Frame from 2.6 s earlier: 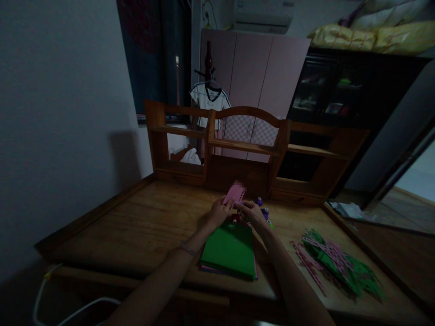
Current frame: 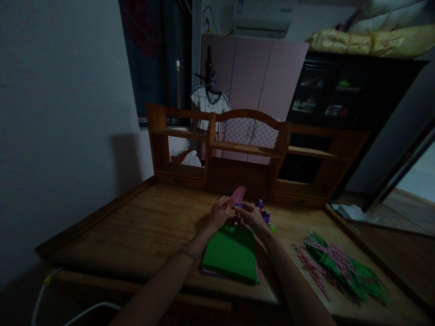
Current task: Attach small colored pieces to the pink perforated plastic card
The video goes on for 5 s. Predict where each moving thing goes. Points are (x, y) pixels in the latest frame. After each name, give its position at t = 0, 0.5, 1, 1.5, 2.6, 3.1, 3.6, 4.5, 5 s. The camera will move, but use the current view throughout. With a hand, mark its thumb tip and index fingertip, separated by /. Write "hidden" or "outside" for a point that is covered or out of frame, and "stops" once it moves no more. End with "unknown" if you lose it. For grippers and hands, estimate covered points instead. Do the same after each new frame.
pink perforated card: (237, 197) (237, 197) (235, 194) (231, 191) hidden (229, 191) (223, 193) (224, 193) (229, 195)
small purple craft punch: (238, 207) (239, 208) (238, 207) (246, 205) (247, 200) stops
right hand: (237, 208)/(236, 205) (239, 209)/(238, 207) (237, 210)/(236, 206) (249, 198)/(244, 204) (254, 195)/(243, 201) (254, 195)/(243, 200) (251, 195)/(241, 199) (251, 198)/(248, 202) (254, 194)/(245, 200)

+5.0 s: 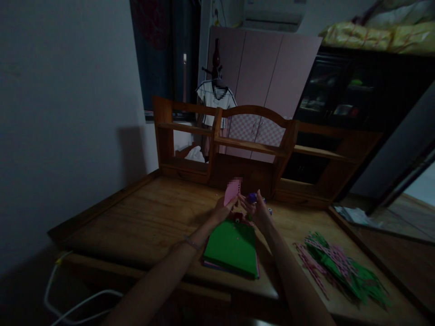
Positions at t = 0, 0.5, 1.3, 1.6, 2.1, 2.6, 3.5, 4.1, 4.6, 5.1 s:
small purple craft punch: (252, 197) (255, 197) (245, 198) (245, 198) (244, 199) (244, 200) (245, 201) (246, 203) (242, 203) (252, 201)
right hand: (258, 191)/(248, 197) (261, 190)/(252, 196) (244, 203)/(245, 197) (244, 203)/(244, 198) (244, 202)/(243, 198) (244, 201)/(244, 199) (243, 202)/(242, 201) (245, 203)/(244, 203) (240, 205)/(240, 204) (255, 195)/(248, 198)

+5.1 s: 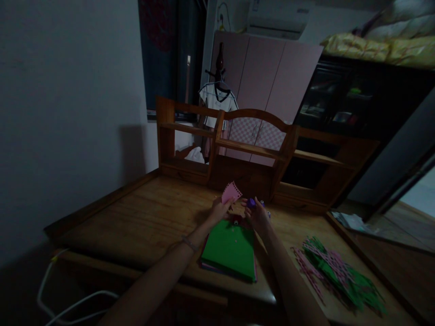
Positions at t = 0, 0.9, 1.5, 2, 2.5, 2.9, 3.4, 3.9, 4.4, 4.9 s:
pink perforated card: (231, 193) (231, 192) (213, 188) (219, 188) (230, 193) (235, 199) (235, 200) (234, 205) stops
small purple craft punch: (251, 204) (255, 205) (238, 207) (225, 224) stops
left hand: (234, 199)/(232, 204) (234, 199)/(233, 204) (220, 193)/(222, 194) (227, 194)/(227, 196) (235, 201)/(232, 201) (240, 208)/(238, 204) (233, 199)/(232, 201) (229, 196)/(230, 194) stops
right hand: (255, 198)/(247, 200) (257, 198)/(247, 201) (237, 208)/(237, 204) (228, 220)/(226, 217) (246, 203)/(243, 202) (247, 203)/(245, 205) stops

